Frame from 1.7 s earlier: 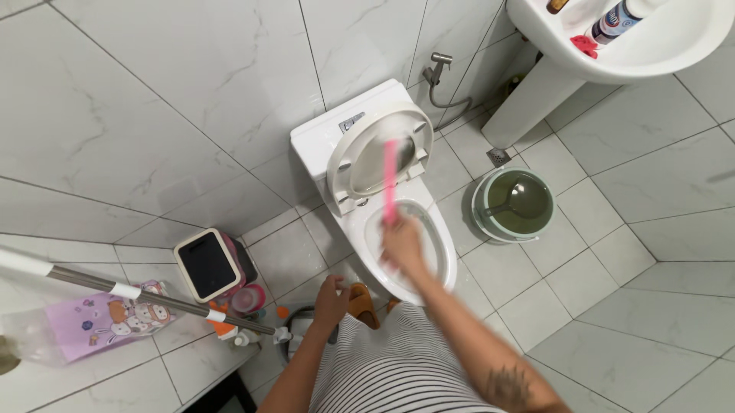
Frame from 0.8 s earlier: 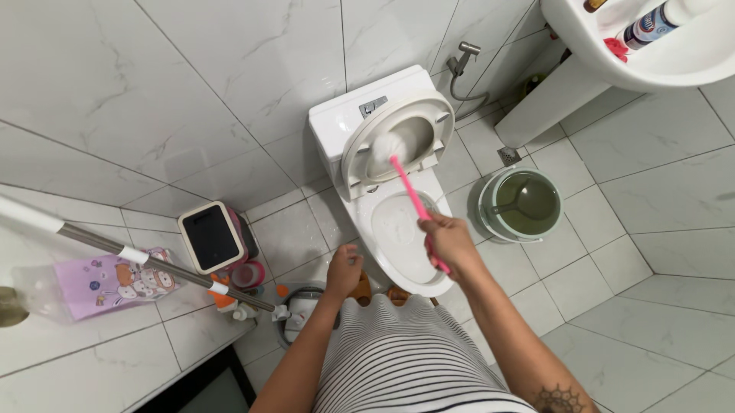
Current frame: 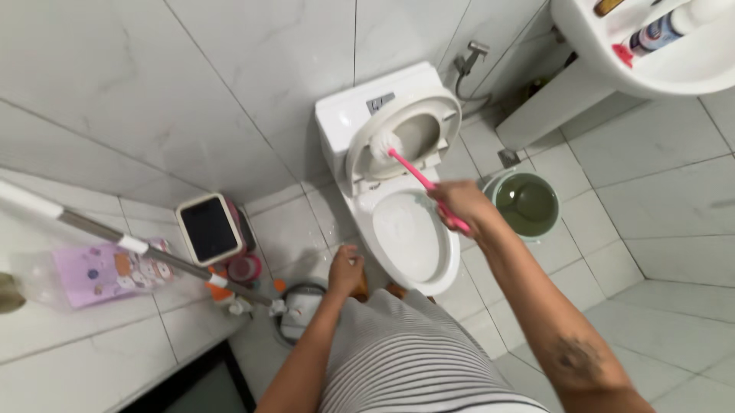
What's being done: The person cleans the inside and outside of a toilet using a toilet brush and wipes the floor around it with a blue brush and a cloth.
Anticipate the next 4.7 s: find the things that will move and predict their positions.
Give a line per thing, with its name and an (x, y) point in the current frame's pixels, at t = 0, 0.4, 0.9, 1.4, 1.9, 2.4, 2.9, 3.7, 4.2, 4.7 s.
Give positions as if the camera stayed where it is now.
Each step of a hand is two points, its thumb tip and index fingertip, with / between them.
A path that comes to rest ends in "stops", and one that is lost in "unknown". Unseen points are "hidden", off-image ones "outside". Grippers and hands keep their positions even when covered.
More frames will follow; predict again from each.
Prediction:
pink toilet brush with white bristles: (419, 178) (392, 185) (392, 186) (398, 188) (381, 195) (395, 197) (393, 199) (439, 163) (433, 179) (406, 195)
left hand: (359, 251)/(352, 242) (367, 251)/(360, 241) (364, 251)/(358, 241) (366, 251)/(360, 244) (359, 259)/(353, 251) (364, 261)/(358, 255) (369, 266)/(363, 259) (390, 268)/(385, 259) (384, 264)/(378, 255) (372, 270)/(366, 262)
right hand: (431, 183)/(425, 189) (396, 191)/(398, 198) (394, 192)/(396, 198) (397, 195)/(398, 199) (388, 203)/(384, 209) (406, 224)/(408, 217) (407, 233)/(407, 225) (434, 170)/(426, 172) (427, 189)/(424, 192) (403, 213)/(401, 217)

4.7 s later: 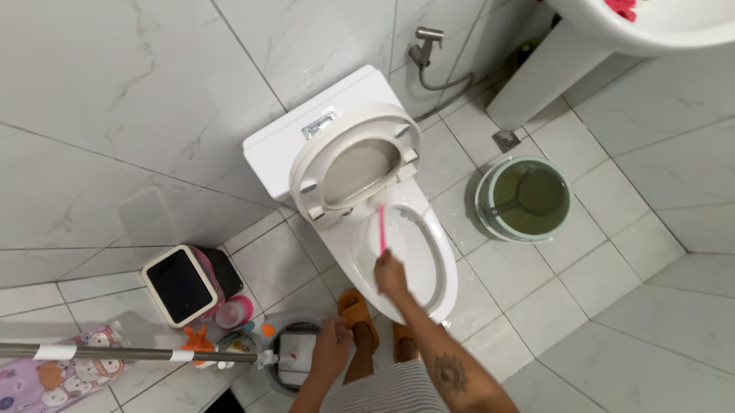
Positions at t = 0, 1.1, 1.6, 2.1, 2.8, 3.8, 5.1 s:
pink toilet brush with white bristles: (382, 233) (400, 273) (373, 286) (370, 304) (418, 292) (400, 256) (405, 243)
left hand: (350, 332)/(343, 322) (365, 349)/(358, 341) (367, 376)/(358, 369) (350, 385)/(343, 380) (359, 359)/(353, 352) (373, 389)/(369, 388) (370, 390)/(366, 385)
right hand: (381, 255)/(381, 258) (407, 288)/(405, 291) (388, 309)/(387, 297) (392, 329)/(388, 307) (431, 314)/(432, 303) (411, 272)/(410, 258) (415, 251)/(413, 253)

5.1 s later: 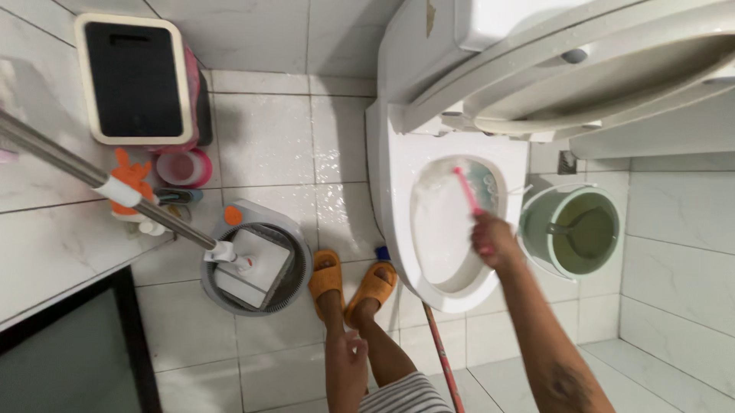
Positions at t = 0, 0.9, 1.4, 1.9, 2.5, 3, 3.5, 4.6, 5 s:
pink toilet brush with white bristles: (471, 201) (492, 253) (488, 251) (483, 249) (480, 239) (461, 248) (465, 247) (484, 246) (480, 272)
left hand: (362, 343)/(355, 335) (384, 332)/(377, 322) (381, 331)/(374, 322) (377, 329)/(370, 321) (377, 326)/(371, 318) (382, 330)/(376, 321) (398, 306)/(391, 298) (428, 294)/(420, 283) (429, 302)/(420, 291)
right hand: (478, 215)/(474, 216) (508, 263)/(509, 260) (485, 253)/(489, 243) (489, 246)/(493, 236) (490, 250)/(489, 236) (454, 244)/(473, 232) (471, 247)/(466, 240) (495, 248)/(489, 235) (484, 269)/(500, 274)

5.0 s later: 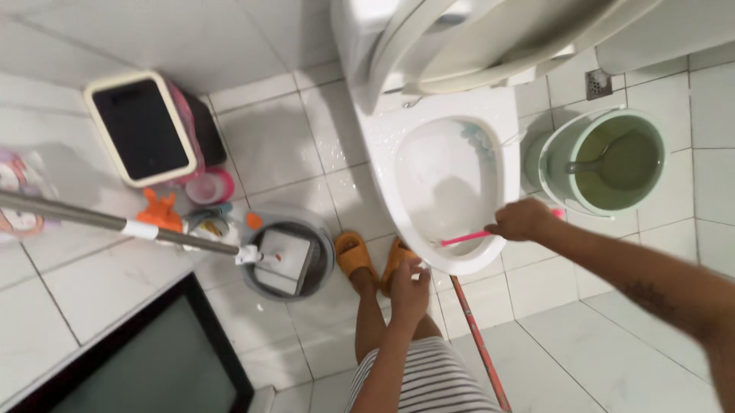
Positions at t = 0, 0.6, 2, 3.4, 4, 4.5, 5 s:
pink toilet brush with white bristles: (485, 234) (466, 264) (446, 217) (485, 224) (438, 167) (422, 175) (391, 219)
left hand: (428, 270)/(419, 260) (428, 257)/(422, 249) (406, 278)/(402, 271) (397, 293)/(391, 285) (375, 292)/(369, 285) (398, 292)/(391, 284) (381, 290)/(373, 283)
right hand: (488, 231)/(507, 233) (484, 268)/(501, 287) (457, 235)/(461, 246) (495, 231)/(500, 229) (455, 194)/(461, 202) (436, 204)/(443, 210) (412, 244)/(414, 235)

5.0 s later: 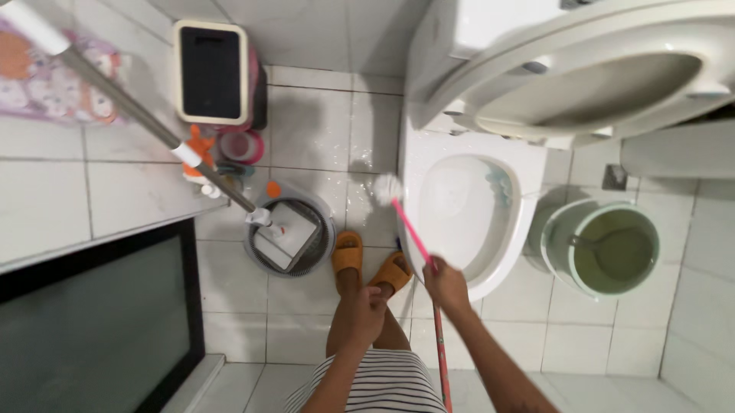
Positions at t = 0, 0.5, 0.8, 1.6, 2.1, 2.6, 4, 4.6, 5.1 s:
pink toilet brush with white bristles: (413, 235) (397, 248) (352, 253) (282, 288) (324, 305) (340, 309) (292, 262) (266, 264) (246, 279)
blue floor brush with long red handle: (442, 358) (442, 358) (442, 358) (442, 358) (448, 405) (416, 389) (364, 248) (295, 211) (259, 201)
left hand: (383, 298)/(377, 290) (371, 305)/(364, 296) (334, 300)/(329, 292) (290, 302)/(293, 303) (325, 320)/(326, 323) (343, 324)/(346, 325) (290, 278)/(298, 275) (267, 278)/(278, 278) (244, 295)/(256, 286)
right hand: (426, 264)/(429, 257) (410, 266)/(412, 264) (361, 287)/(363, 280) (273, 336)/(280, 329) outside outside (383, 301)/(392, 282) (314, 258)/(327, 235) (277, 237)/(289, 212)

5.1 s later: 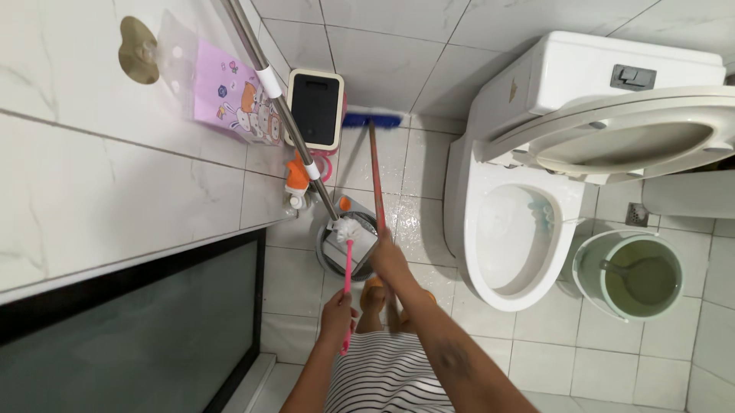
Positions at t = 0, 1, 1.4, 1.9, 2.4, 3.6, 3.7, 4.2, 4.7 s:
pink toilet brush with white bristles: (348, 280) (358, 273) (369, 268) (380, 272) (384, 276) (480, 337) (490, 337) (539, 331) (611, 338)
blue floor brush with long red handle: (380, 212) (410, 268) (433, 257) (461, 236) (451, 292) outside outside outside (734, 338)
left hand: (348, 293)/(354, 288) (357, 286)/(362, 281) (367, 280)/(371, 275) (380, 285)/(383, 281) (384, 287)/(386, 283) (476, 343)/(470, 351) (483, 343)/(476, 353) (538, 341)/(532, 337) (611, 354)/(601, 345)
right hand: (379, 245)/(387, 225) (428, 316)/(429, 291) (440, 306)/(449, 282) (456, 274)/(465, 264) (453, 345)/(461, 334) outside outside outside (672, 366)/(676, 343)

